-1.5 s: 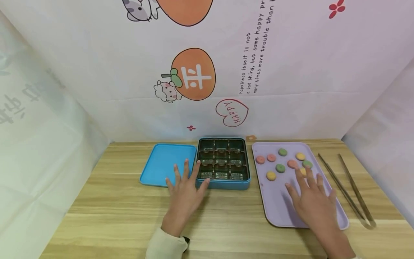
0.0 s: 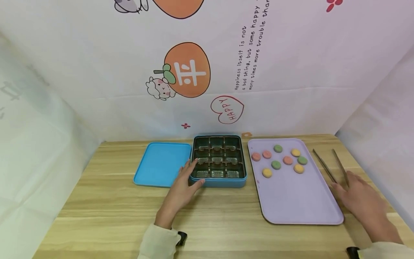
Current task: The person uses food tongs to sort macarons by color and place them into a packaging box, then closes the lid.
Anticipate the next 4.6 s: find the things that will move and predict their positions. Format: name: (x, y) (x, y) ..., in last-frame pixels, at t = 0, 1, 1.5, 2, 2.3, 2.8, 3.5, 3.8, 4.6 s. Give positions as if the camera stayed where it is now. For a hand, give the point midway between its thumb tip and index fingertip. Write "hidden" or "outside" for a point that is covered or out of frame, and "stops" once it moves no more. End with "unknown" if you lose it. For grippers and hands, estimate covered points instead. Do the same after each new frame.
metal food tongs: (338, 177) (335, 180) (340, 181) (340, 182) (334, 183) (328, 183) (323, 181) (323, 179) (289, 174)
green macaron: (302, 160) (302, 160) (302, 160) (302, 160) (302, 160) (302, 160) (302, 159) (301, 156) (267, 150)
right hand: (344, 176) (347, 184) (351, 182) (350, 183) (344, 185) (340, 183) (338, 189) (338, 186) (304, 182)

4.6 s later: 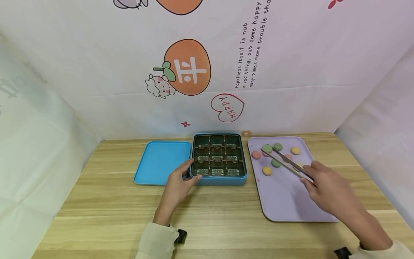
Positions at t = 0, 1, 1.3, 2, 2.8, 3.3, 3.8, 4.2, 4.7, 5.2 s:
metal food tongs: (298, 170) (232, 179) (231, 178) (229, 177) (227, 176) (228, 176) (233, 174) (246, 172) (279, 167) (300, 175)
green macaron: (267, 148) (203, 166) (202, 166) (202, 165) (201, 172) stops
right hand: (305, 179) (242, 183) (240, 183) (238, 181) (238, 181) (239, 181) (244, 179) (257, 175) (289, 176) (309, 179)

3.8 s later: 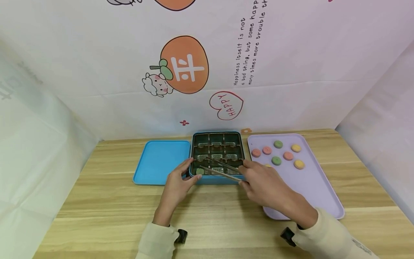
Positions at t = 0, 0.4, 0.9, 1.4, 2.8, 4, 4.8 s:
metal food tongs: (232, 173) (246, 170) (279, 166) (300, 173) (301, 173) (252, 164) (227, 163)
green macaron: (276, 160) (276, 160) (276, 160) (276, 160) (274, 155) (226, 148) (203, 151)
right hand: (243, 178) (257, 174) (289, 174) (310, 177) (307, 178) (259, 170) (234, 165)

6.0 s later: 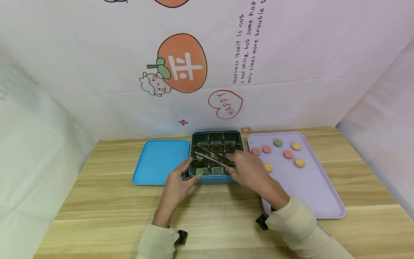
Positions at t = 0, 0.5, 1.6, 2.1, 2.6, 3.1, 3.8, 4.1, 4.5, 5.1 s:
metal food tongs: (225, 162) (228, 162) (274, 155) (292, 155) (297, 156) (297, 155) (296, 155) (296, 155) (291, 153) (260, 152)
green macaron: (278, 142) (278, 142) (278, 142) (278, 142) (278, 142) (278, 142) (278, 142) (277, 141) (270, 134) (238, 135)
right hand: (231, 164) (234, 163) (280, 162) (299, 161) (303, 165) (303, 162) (303, 163) (303, 164) (297, 159) (266, 155)

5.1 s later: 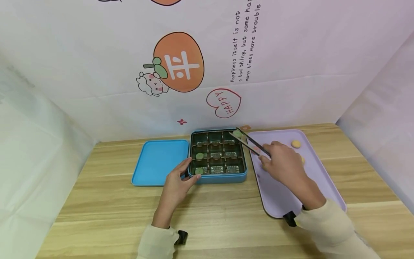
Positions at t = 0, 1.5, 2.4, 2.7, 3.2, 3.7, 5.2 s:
metal food tongs: (259, 150) (219, 151) (217, 149) (217, 149) (222, 152) (240, 153) (290, 185)
green macaron: (237, 134) (201, 139) (199, 143) stops
right hand: (265, 154) (226, 154) (225, 156) (225, 156) (228, 155) (248, 157) (300, 191)

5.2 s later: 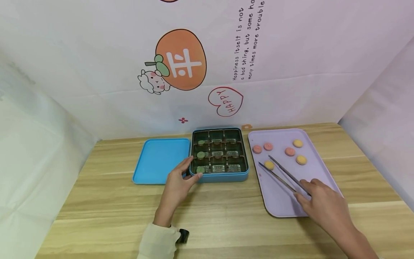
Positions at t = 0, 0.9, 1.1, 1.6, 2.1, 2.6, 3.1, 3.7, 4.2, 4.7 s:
metal food tongs: (292, 184) (295, 187) (295, 187) (295, 184) (285, 180) (266, 180) (247, 181) (247, 181) (247, 179) (246, 177)
yellow macaron: (269, 165) (271, 164) (271, 164) (270, 160) (260, 155) (237, 155) (219, 161) (219, 162) (221, 162) (220, 167)
right hand: (302, 191) (304, 193) (304, 194) (303, 191) (294, 187) (273, 184) (256, 185) stops

